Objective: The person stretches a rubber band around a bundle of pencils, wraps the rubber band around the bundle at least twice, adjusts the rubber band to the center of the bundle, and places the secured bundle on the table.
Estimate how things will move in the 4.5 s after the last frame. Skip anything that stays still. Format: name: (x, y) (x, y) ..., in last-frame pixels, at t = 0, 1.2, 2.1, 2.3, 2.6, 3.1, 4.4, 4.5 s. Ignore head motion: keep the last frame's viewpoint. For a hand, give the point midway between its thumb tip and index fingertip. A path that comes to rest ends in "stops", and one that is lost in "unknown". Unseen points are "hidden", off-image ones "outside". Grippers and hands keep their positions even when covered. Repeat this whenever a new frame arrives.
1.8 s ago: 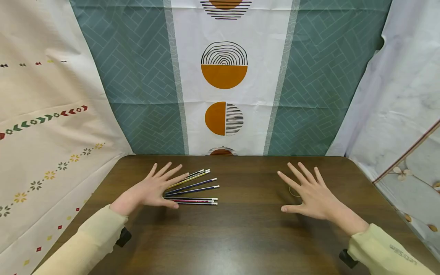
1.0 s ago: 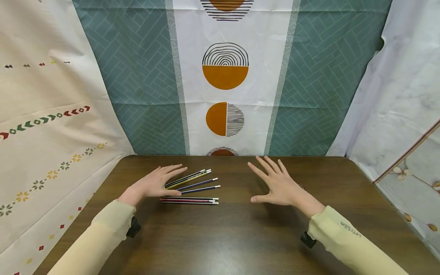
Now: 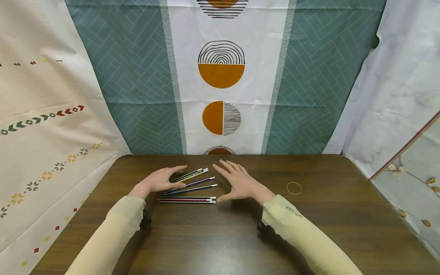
left hand: (183, 176) (189, 187) (191, 191) (192, 190) (193, 191) (187, 191) (181, 190) (181, 189)

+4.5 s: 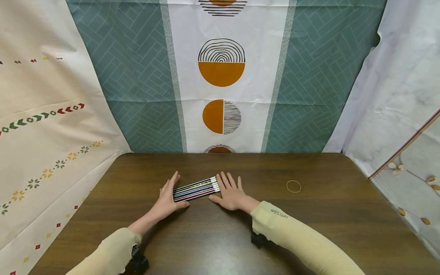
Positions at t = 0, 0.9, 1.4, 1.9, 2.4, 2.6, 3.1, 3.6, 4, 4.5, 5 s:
left hand: (181, 188) (178, 186) (179, 188) (180, 188) (182, 190) (182, 190) (182, 193) (181, 196) (181, 198) (182, 198) (185, 203)
right hand: (211, 185) (211, 184) (206, 185) (201, 185) (201, 186) (201, 187) (202, 187) (203, 190) stops

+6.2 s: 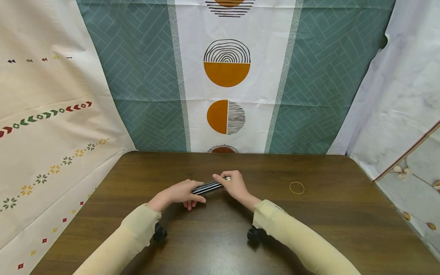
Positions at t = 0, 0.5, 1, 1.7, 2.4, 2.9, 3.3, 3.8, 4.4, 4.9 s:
bundle of pencils: (203, 189) (208, 187) (209, 188) (213, 188) (218, 188) (224, 188) stops
left hand: (203, 199) (210, 197) (211, 197) (220, 193) (227, 192) (229, 193) stops
right hand: (214, 181) (219, 178) (215, 182) (219, 183) (225, 184) (233, 181) (238, 175) unknown

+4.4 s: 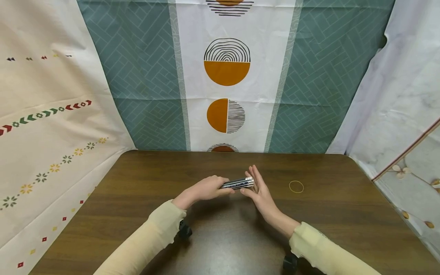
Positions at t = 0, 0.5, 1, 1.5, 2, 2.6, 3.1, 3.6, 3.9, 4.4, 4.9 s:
left hand: (229, 194) (231, 192) (231, 194) (232, 193) (233, 193) (234, 195) (234, 197) (237, 199) (237, 199) (239, 195) (237, 195)

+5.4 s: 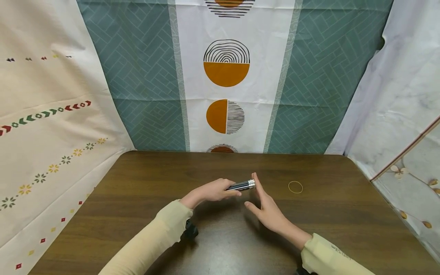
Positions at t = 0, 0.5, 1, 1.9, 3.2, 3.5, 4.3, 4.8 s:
yellow rubber band: (295, 186) (295, 186) (295, 186) (295, 186) (291, 189) (282, 189) (252, 189) (241, 189)
right hand: (248, 187) (248, 187) (247, 187) (261, 181) (289, 195) (289, 202) (248, 189) (242, 191)

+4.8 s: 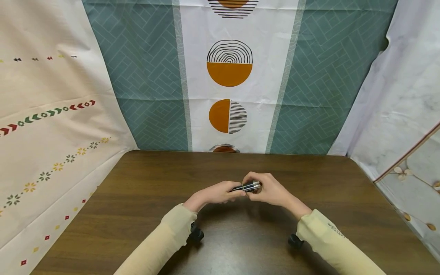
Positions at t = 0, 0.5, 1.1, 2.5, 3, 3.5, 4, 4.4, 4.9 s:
bundle of pencils: (232, 191) (232, 183) (225, 174) (226, 186) (234, 197) (230, 182) (229, 185) stops
yellow rubber band: (243, 188) (243, 179) (241, 180) (240, 182) (248, 190) (239, 175) (240, 181) (240, 182) (243, 185)
left hand: (243, 195) (242, 186) (235, 169) (238, 190) (246, 203) (241, 183) (240, 188) (238, 189) (238, 192)
right hand: (244, 191) (242, 186) (239, 197) (237, 169) (241, 173) (251, 166) (242, 178) (240, 180) (245, 186)

